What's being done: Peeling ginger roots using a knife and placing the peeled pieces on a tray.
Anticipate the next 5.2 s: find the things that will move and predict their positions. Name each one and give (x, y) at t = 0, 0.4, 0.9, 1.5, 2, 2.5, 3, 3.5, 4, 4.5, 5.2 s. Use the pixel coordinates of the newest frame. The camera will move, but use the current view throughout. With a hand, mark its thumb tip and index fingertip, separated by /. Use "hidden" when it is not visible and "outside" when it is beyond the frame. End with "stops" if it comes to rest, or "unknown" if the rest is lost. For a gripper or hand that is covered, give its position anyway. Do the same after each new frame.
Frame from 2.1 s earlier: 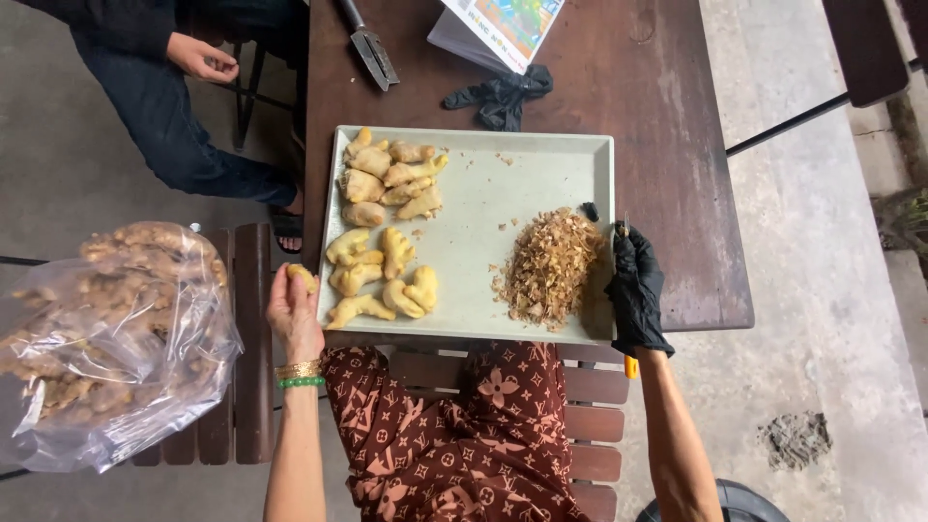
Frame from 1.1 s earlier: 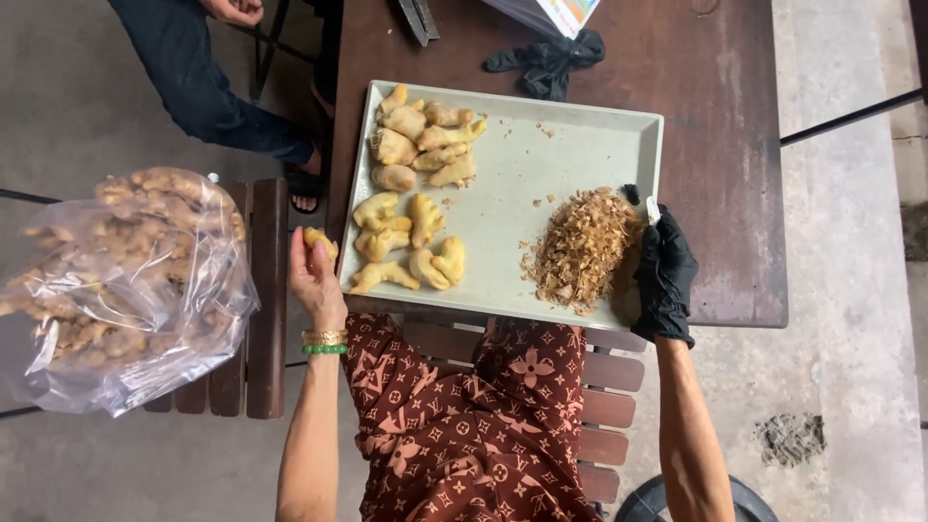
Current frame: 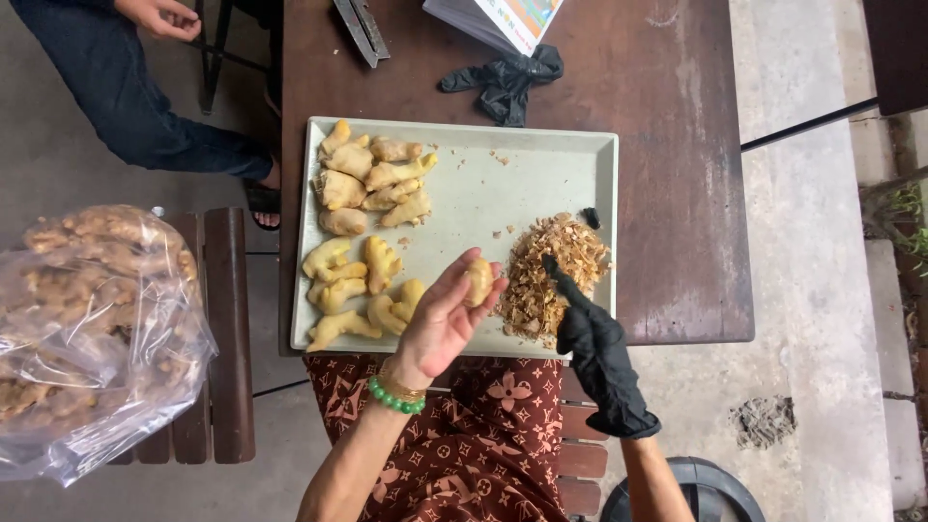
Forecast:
small ginger piece: (478, 281) (508, 272) (510, 269) (514, 279) (521, 284) (522, 289) (527, 282) (530, 284) (528, 291) (533, 289) (529, 281)
knife with yellow handle: (569, 299) (525, 308) (527, 305) (528, 307) (539, 311) (539, 314) (544, 309) stops
left hand: (468, 278)/(480, 253) (501, 273)/(508, 246) (505, 275)/(511, 241) (509, 285)/(514, 254) (522, 305)/(528, 259) (523, 315)/(526, 267) (525, 310)/(530, 264) (531, 315)/(536, 269) (528, 315)/(531, 271) (530, 313)/(534, 268) (525, 298)/(538, 257)
right hand: (574, 311)/(563, 286) (519, 315)/(522, 281) (520, 313)/(519, 275) (522, 317)/(518, 283) (534, 317)/(531, 276) (534, 323)/(527, 289) (536, 316)/(530, 277) (542, 318)/(540, 279) (552, 315)/(541, 287) (545, 317)/(542, 275) (538, 315)/(541, 272)

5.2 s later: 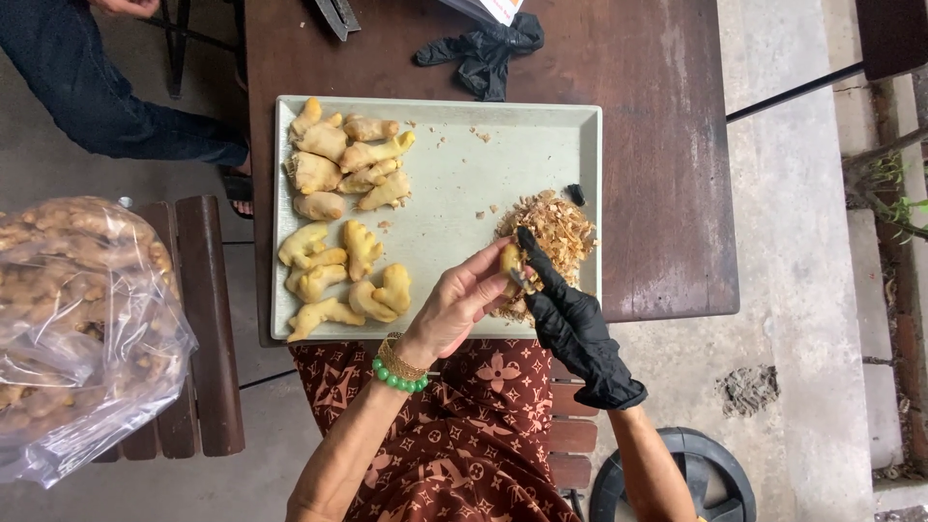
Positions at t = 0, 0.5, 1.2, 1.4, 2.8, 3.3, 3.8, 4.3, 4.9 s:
knife with yellow handle: (528, 290) (536, 285) (525, 290) (531, 283) (536, 276) (562, 264) (524, 289) (520, 286) (524, 281)
left hand: (507, 279)/(519, 236) (509, 294)/(514, 249) (508, 284)/(512, 234) (514, 290)/(519, 243) (515, 291)/(520, 242) (506, 278)/(513, 231) (499, 258)/(504, 226) (500, 261)/(502, 232) (496, 262)/(497, 233)
right hand: (520, 296)/(522, 251) (525, 290)/(524, 249) (517, 294)/(518, 250) (531, 287)/(528, 260) (538, 283)/(524, 249) (564, 273)/(549, 237) (511, 295)/(512, 259) (520, 293)/(513, 261) (526, 285)/(517, 252)

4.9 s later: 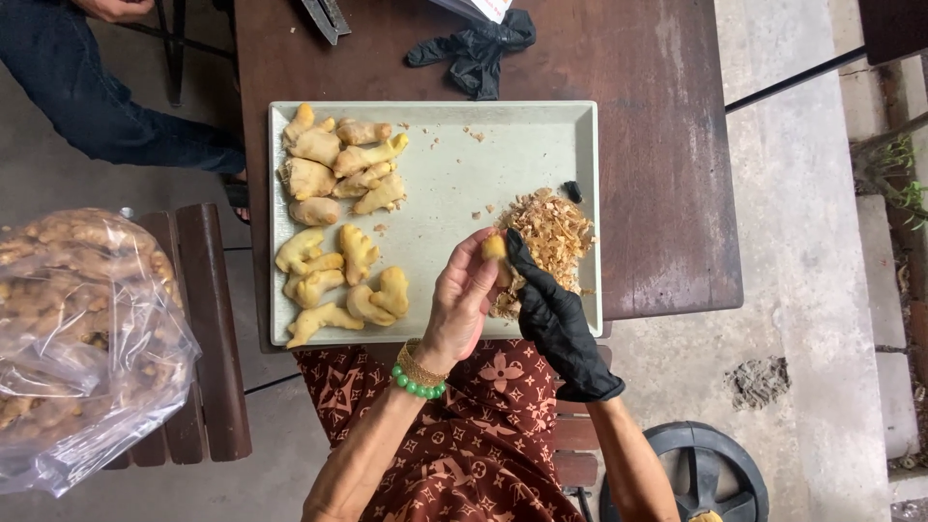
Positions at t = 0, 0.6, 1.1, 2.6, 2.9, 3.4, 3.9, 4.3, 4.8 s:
small ginger piece: (494, 252) (503, 248) (504, 250) (502, 249) (508, 252) (508, 250) (508, 260) (514, 268) (505, 267)
knife with yellow handle: (519, 283) (522, 279) (528, 276) (535, 273) (535, 277) (534, 284) (533, 285) (550, 275) (528, 277)
left hand: (492, 264)/(492, 234) (502, 267)/(503, 224) (510, 270)/(503, 229) (502, 263)/(498, 226) (491, 252)/(501, 223) (503, 264)/(502, 226) (512, 287)/(506, 242) (520, 288)/(507, 250) (514, 285)/(502, 253)
right hand: (521, 287)/(512, 254) (517, 288)/(517, 245) (527, 278)/(520, 244) (538, 279)/(527, 247) (546, 291)/(543, 251) (529, 294)/(531, 249) (522, 294)/(525, 252) (543, 288)/(538, 241) (519, 292)/(511, 265)

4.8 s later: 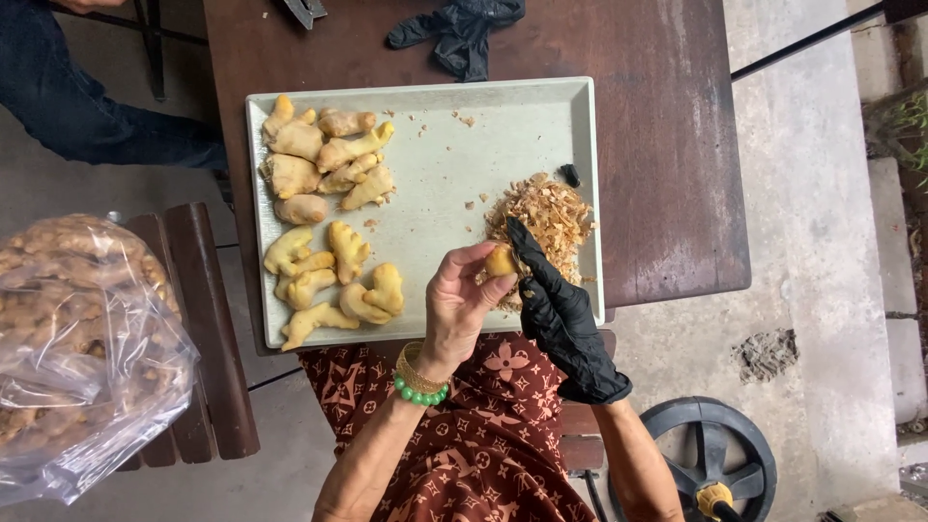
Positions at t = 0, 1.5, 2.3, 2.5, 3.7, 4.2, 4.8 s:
knife with yellow handle: (523, 276) (547, 272) (553, 303) (547, 302) (553, 290) (538, 296) (535, 294)
left hand: (510, 282)/(496, 248) (489, 261)/(495, 220) (517, 279)/(513, 241) (521, 277)/(515, 243) (500, 268)/(512, 230) (503, 267)/(524, 241) (502, 268)/(520, 245)
right hand: (514, 293)/(505, 263) (549, 284)/(531, 248) (539, 294)/(528, 256) (536, 289)/(525, 252) (542, 299)/(533, 248) (546, 297)/(544, 247) (536, 297)/(542, 250)

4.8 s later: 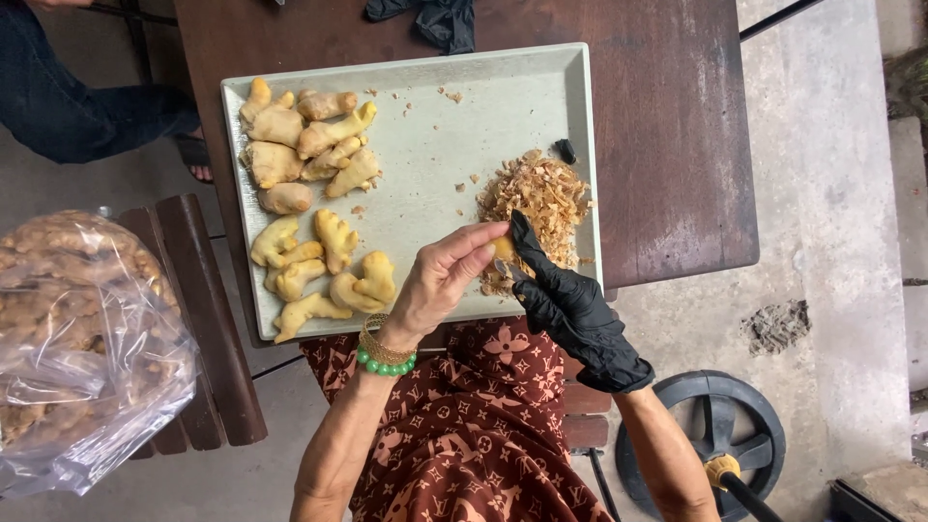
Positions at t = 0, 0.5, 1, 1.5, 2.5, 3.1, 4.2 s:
knife with yellow handle: (522, 278) (520, 275) (525, 265) (528, 268) (558, 273) (549, 254) (534, 276)
left hand: (489, 251)/(507, 226) (487, 253)/(505, 225) (497, 252)/(507, 214) (505, 265)/(507, 223) (490, 242)/(504, 212) (493, 245)/(504, 209) (500, 243)/(515, 212)
right hand: (523, 281)/(529, 231) (513, 280)/(504, 229) (523, 254)/(526, 223) (524, 274)/(512, 235) (539, 266)/(526, 227) (552, 266)/(539, 234) (533, 293)/(532, 234)

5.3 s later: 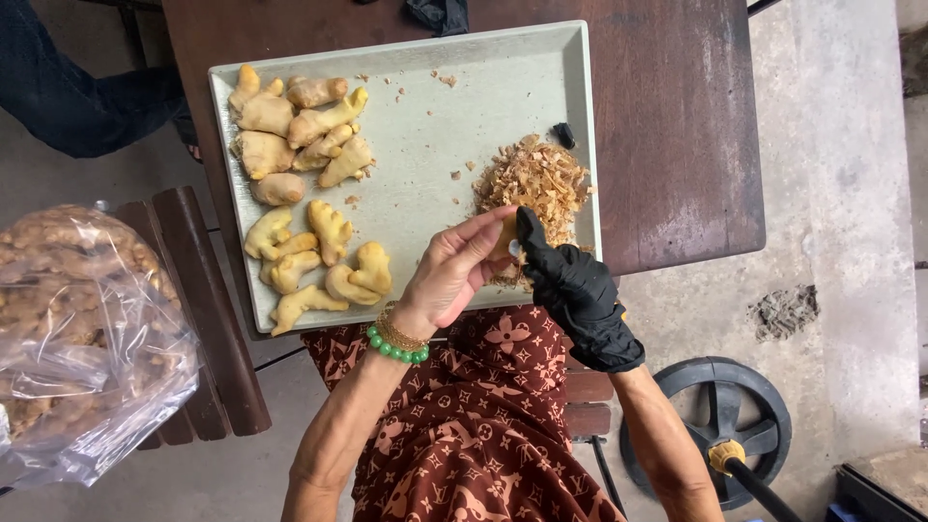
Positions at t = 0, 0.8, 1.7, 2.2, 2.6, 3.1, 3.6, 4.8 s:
small ginger piece: (503, 239) (502, 213) (496, 215) (491, 214) (494, 212) (490, 211) (491, 213) (497, 218)
knife with yellow handle: (522, 257) (531, 249) (514, 257) (503, 251) (526, 242) (507, 247) (501, 248) (517, 288)
left hand: (494, 228)/(511, 204) (498, 226)/(497, 193) (484, 228)/(492, 204) (485, 230)/(486, 204) (471, 218)/(482, 194) (474, 224)/(483, 199) (492, 226)/(492, 202) (486, 224)/(495, 204)
right hand: (532, 273)/(539, 223) (530, 262)/(531, 222) (494, 265)/(509, 216) (496, 248)/(506, 210) (542, 239)/(542, 201) (541, 234)/(539, 197) (550, 232)/(548, 211) (567, 239)/(561, 218)

